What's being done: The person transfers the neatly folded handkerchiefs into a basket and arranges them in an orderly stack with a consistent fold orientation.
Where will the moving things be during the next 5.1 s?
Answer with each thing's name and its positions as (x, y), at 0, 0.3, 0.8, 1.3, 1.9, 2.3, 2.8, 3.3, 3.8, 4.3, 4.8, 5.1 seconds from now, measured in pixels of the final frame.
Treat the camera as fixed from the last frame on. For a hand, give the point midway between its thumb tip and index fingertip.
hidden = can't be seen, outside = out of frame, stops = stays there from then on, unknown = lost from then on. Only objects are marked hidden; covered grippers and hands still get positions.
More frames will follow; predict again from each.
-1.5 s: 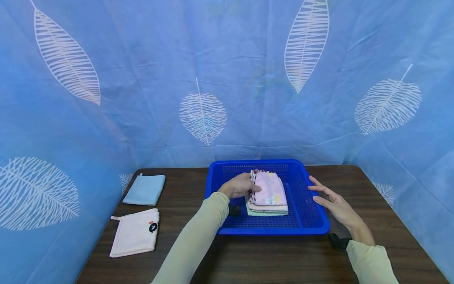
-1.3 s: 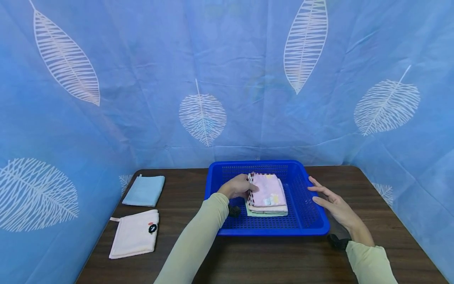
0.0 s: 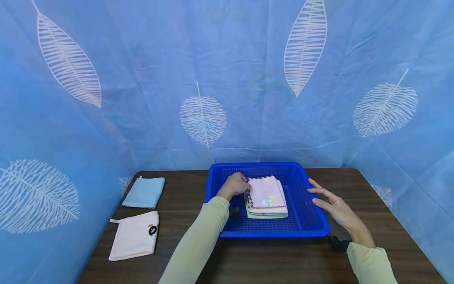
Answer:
left hand: (253, 186) (256, 181) (261, 177) (262, 168) (248, 160) (244, 158) unknown

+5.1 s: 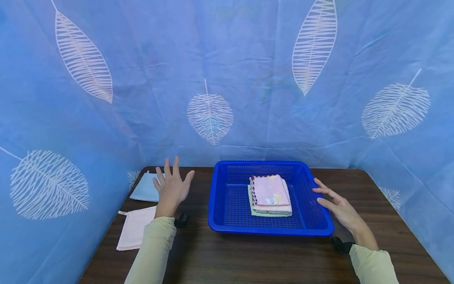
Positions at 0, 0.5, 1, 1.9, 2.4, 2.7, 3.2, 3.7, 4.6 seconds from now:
left hand: (191, 163) (174, 173) (161, 185) (150, 202) (146, 209) (144, 212) (141, 217) (139, 220) (140, 222)

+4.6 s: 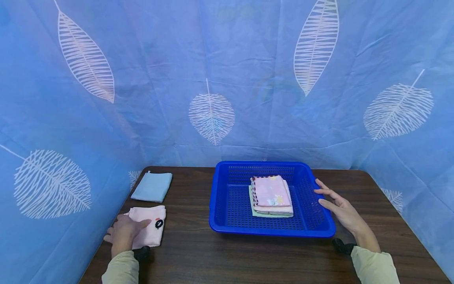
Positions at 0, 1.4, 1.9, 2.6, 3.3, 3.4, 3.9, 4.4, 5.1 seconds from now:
pale pink handkerchief with black emblem: (145, 228) (147, 219) (149, 208) (157, 197) (164, 190) (167, 188) (179, 176) (196, 176) (219, 169)
left hand: (141, 222) (140, 210) (145, 201) (152, 189) (163, 181) (165, 179) (175, 169) (194, 165) (216, 159)

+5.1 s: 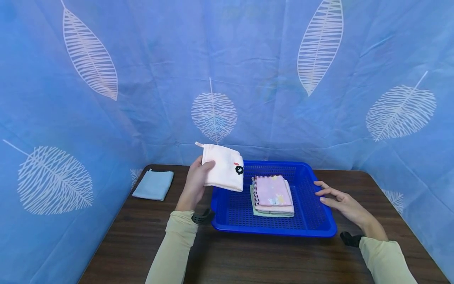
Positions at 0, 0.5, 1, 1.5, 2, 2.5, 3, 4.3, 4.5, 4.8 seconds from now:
pale pink handkerchief with black emblem: (223, 167) (234, 165) (243, 158) (255, 162) (263, 165) (269, 170) (274, 177) (274, 185) stops
left hand: (218, 158) (230, 156) (240, 149) (249, 151) (256, 154) (265, 160) (272, 169) (271, 177) (267, 178) (263, 181)

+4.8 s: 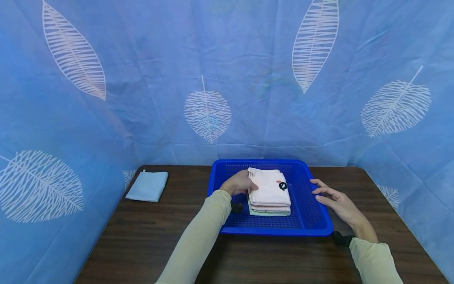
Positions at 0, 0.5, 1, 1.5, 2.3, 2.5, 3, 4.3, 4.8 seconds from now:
left hand: (259, 180) (256, 180) (255, 187) (251, 177) (251, 160) (247, 156) (236, 150) (201, 147) (184, 148)

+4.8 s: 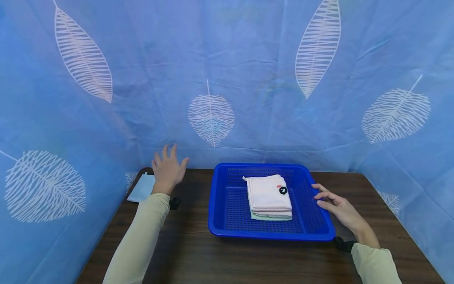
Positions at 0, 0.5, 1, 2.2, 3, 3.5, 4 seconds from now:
light blue handkerchief: (143, 189) (143, 189) (143, 189) (143, 189) (143, 189) (156, 189) (154, 192)
left hand: (187, 151) (171, 155) (161, 158) (149, 180) (149, 188) (150, 189) (150, 192)

